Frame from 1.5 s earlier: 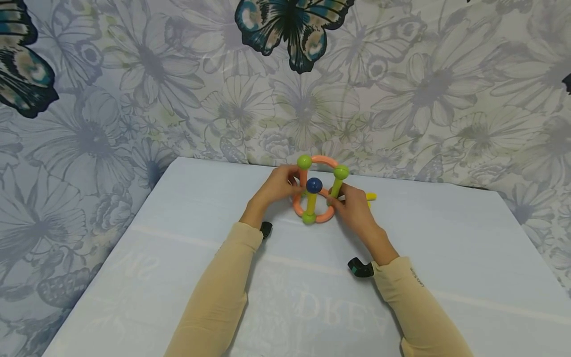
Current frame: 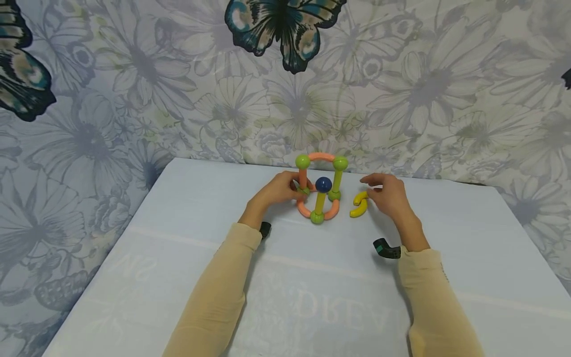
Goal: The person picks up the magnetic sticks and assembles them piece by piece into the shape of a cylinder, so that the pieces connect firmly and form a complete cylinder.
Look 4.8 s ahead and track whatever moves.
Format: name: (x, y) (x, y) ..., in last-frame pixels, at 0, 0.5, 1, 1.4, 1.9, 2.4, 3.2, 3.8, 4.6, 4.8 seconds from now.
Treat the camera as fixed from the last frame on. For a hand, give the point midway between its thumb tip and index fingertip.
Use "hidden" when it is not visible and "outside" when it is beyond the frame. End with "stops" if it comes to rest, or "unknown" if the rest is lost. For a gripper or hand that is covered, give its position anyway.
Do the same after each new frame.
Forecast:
yellow curved magnetic stick: (360, 196) (360, 199) (370, 194) (359, 185) (351, 183) (342, 179) stops
right hand: (357, 185) (356, 195) (365, 194) (351, 186) (340, 185) (330, 180) (341, 187) (329, 189) stops

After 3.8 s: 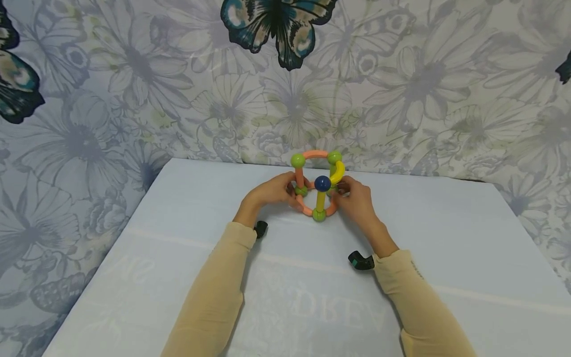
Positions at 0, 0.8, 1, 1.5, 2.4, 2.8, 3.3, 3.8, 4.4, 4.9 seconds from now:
yellow curved magnetic stick: (339, 173) (341, 173) (340, 173) (342, 173) (343, 166) (344, 159) (340, 152) (330, 150) stops
left hand: (299, 197) (302, 194) (303, 189) (303, 193) (301, 198) (297, 199) (299, 202) (302, 208) (297, 184) (302, 184)
right hand: (326, 187) (325, 187) (324, 188) (325, 189) (319, 209) (326, 203) (331, 197) (335, 191) (323, 207) (303, 208)

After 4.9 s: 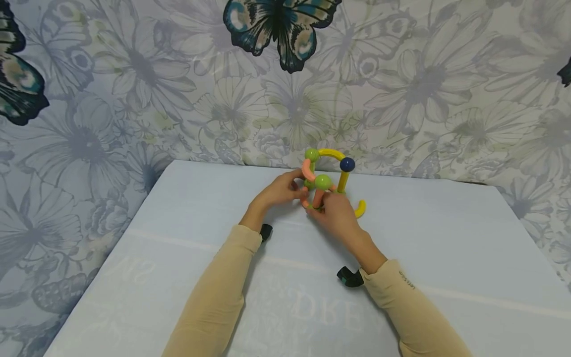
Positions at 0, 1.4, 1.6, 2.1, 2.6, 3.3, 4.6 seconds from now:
yellow curved magnetic stick: (331, 153) (312, 154) stops
yellow curved magnetic stick: (360, 210) (360, 210) (360, 210) (360, 210) (360, 210) (358, 209) (352, 168)
right hand: (304, 210) (319, 206) (321, 205) (321, 205) (349, 197) (353, 208) (342, 162)

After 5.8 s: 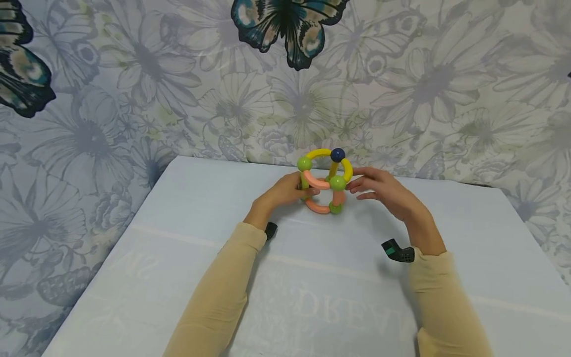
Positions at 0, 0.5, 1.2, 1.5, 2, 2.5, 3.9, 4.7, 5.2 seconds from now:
magnetic stick and ball structure: (324, 181) (326, 179) (330, 175) stops
yellow curved magnetic stick: (348, 170) (348, 163) (347, 153) (347, 151) (348, 151) (347, 150) stops
left hand: (311, 188) (309, 190) (307, 194) (308, 195) (308, 196) (308, 194) (304, 150) stops
right hand: (342, 179) (328, 200) (332, 196) (332, 195) (333, 194) (334, 194) (346, 153) (334, 159) (335, 158)

